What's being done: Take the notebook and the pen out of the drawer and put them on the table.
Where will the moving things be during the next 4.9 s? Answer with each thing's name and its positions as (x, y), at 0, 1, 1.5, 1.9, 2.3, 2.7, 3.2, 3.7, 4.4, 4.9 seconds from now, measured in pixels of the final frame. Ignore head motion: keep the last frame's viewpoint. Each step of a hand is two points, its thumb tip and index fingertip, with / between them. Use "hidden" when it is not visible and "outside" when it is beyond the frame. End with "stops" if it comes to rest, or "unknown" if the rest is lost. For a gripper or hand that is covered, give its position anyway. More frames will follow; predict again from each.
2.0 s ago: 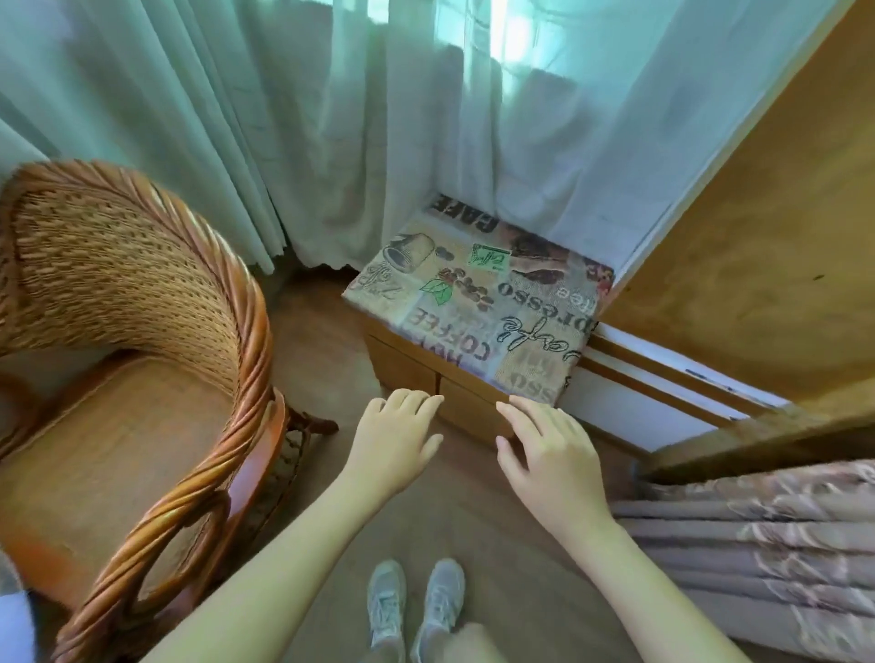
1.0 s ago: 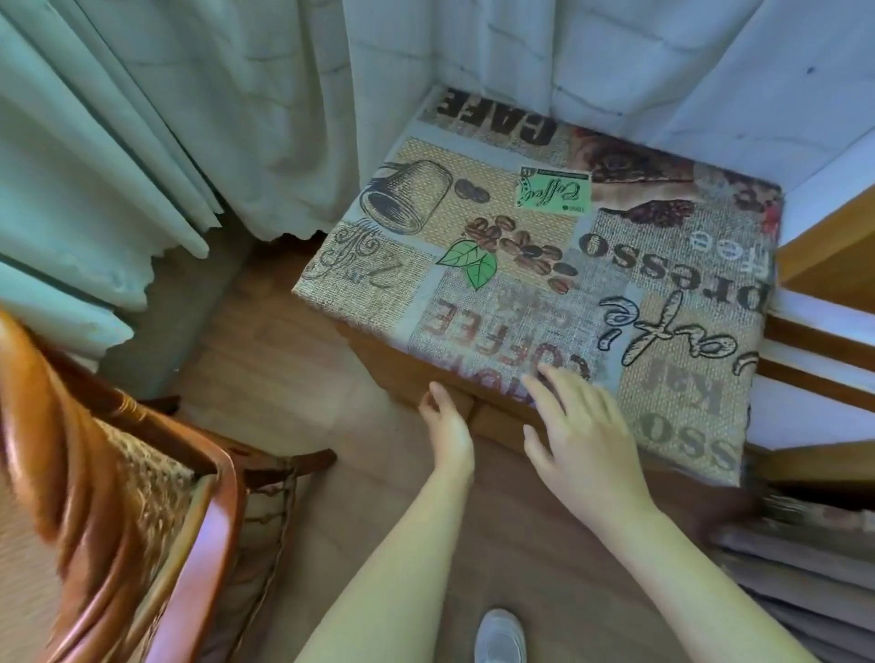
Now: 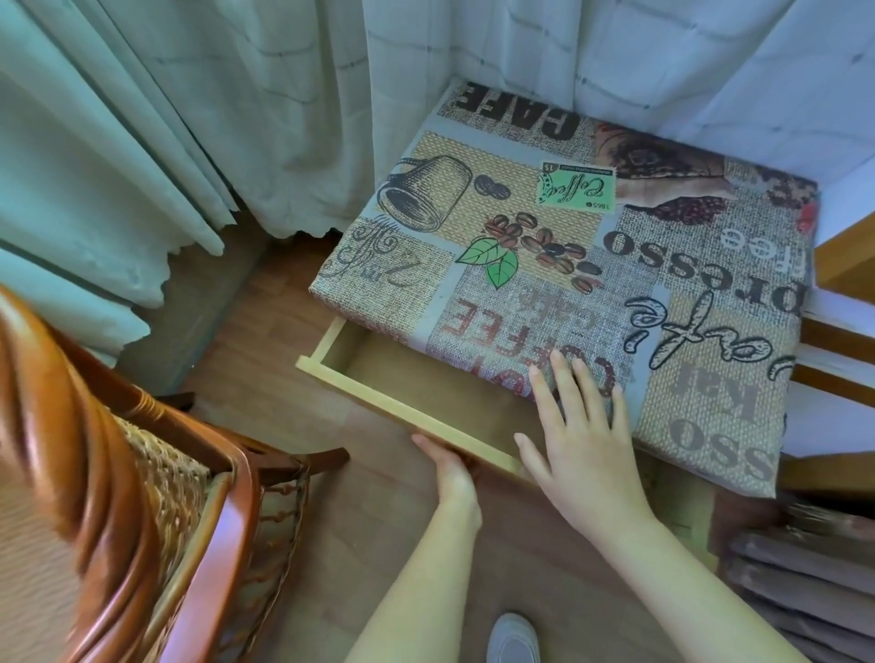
wooden drawer: (485, 431) (476, 481) (477, 497) stops
brown notebook: hidden (477, 397) (485, 401) (478, 408) (481, 409) (479, 424) (477, 432) (487, 450) (502, 543) (546, 371)
white translucent pen: hidden (550, 432) (550, 432) (526, 407) (527, 427) (528, 445) (535, 456) (552, 471) (592, 559) (639, 389)
left hand: (412, 423)/(459, 426) (443, 505)/(414, 523) (484, 418)/(445, 355) (467, 450)/(450, 372) (486, 426)/(453, 368) (458, 443)/(445, 388) (459, 442)/(446, 387) (465, 485)/(463, 399) (470, 600)/(466, 475) (519, 427)/(509, 319)
right hand: (525, 432)/(548, 370) (515, 494)/(532, 429) (500, 472)/(545, 425) (485, 443)/(522, 405) (496, 429)/(522, 398) (501, 460)/(526, 418) (502, 460)/(527, 419) (505, 491)/(520, 444) (525, 602)/(551, 533) (569, 436)/(594, 385)

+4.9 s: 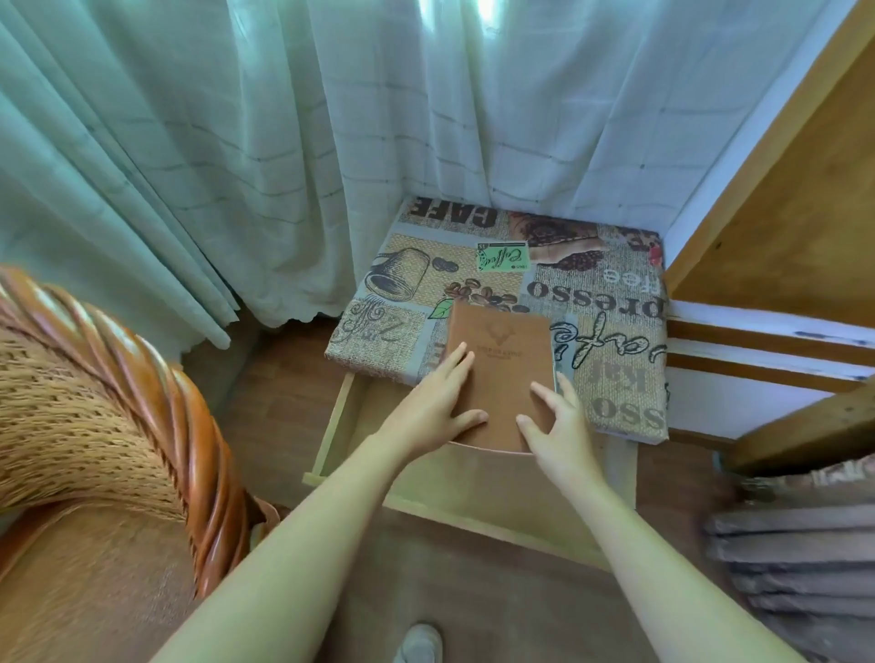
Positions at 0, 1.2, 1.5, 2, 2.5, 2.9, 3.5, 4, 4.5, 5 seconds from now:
wooden drawer: (472, 478) (472, 478) (465, 482) (463, 465) (478, 401) stops
brown notebook: (498, 375) (498, 329) (498, 329) (498, 329) (498, 329) (498, 329) (499, 329) (505, 328) (507, 331) (578, 330)
white translucent pen: (555, 375) (560, 344) (560, 344) (560, 344) (560, 344) (560, 344) (560, 334) (560, 333) (572, 345) (629, 372)
left hand: (487, 413)/(469, 346) (480, 427)/(477, 384) (476, 550)/(480, 466) (461, 511)/(476, 426) (481, 394)/(496, 363) (504, 382)/(496, 351) (500, 341)/(466, 301) (508, 344)/(481, 295) (514, 348)/(491, 297) (572, 341)/(526, 274)
right hand: (521, 415)/(531, 381) (488, 419)/(499, 381) (492, 424)/(497, 384) (497, 419)/(508, 382) (502, 420)/(516, 381) (513, 390)/(530, 365) (547, 348)/(553, 338) (563, 351)/(560, 338) (572, 354)/(567, 338) (630, 376)/(628, 351)

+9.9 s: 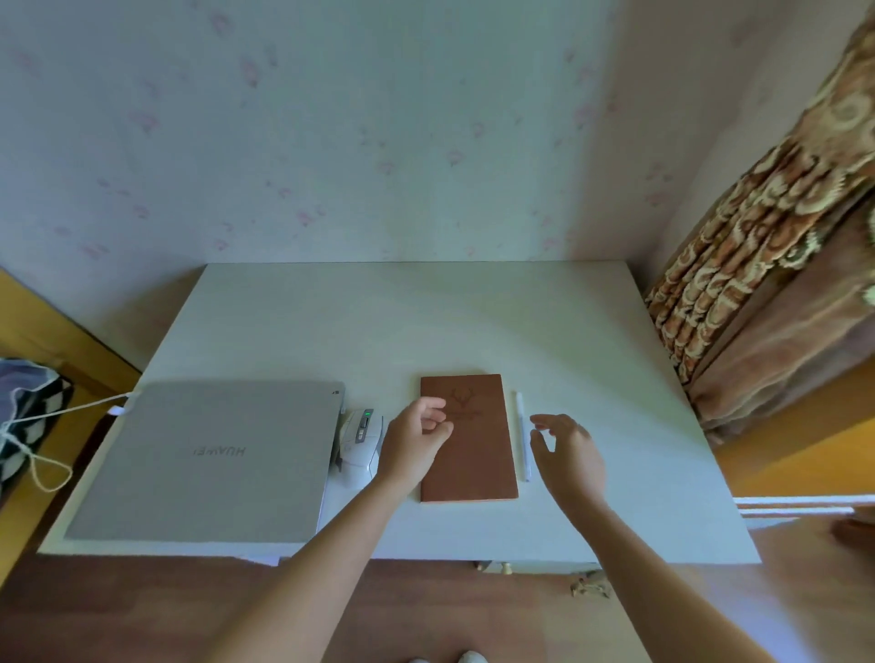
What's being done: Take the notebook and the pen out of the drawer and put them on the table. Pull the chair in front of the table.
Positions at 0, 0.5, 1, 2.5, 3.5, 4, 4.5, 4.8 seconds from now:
left hand: (450, 427)/(447, 409) (487, 485)/(492, 472) outside unknown
right hand: (540, 434)/(531, 421) (601, 544)/(597, 522) outside unknown

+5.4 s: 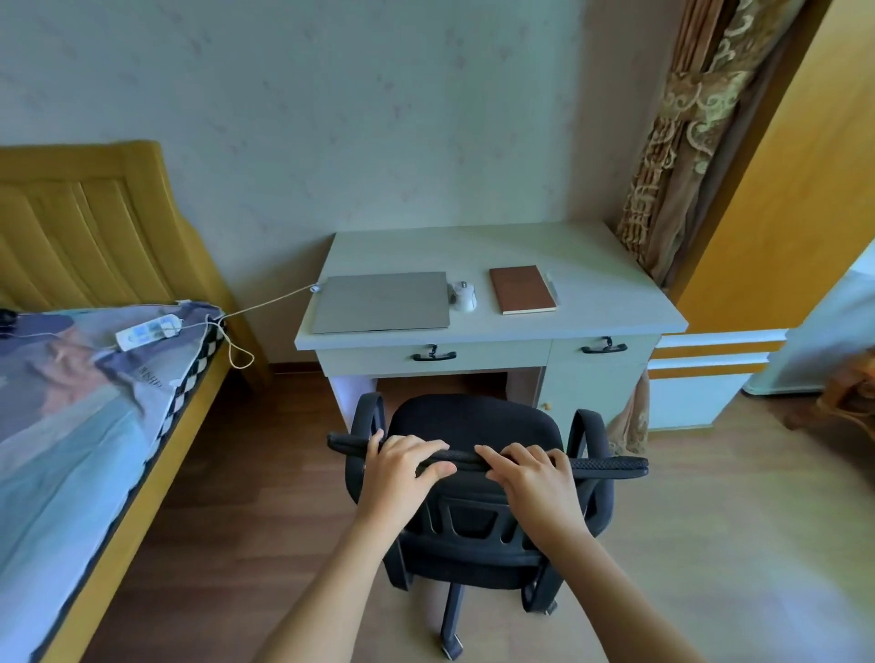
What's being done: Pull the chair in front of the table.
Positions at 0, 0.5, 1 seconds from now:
black office chair: (474, 499) (438, 445) (432, 436)
left hand: (453, 460)/(445, 445) (417, 402)/(412, 394) (407, 390)/(409, 386)
right hand: (497, 481)/(483, 449) (453, 405)/(441, 387) (450, 403)/(438, 384)

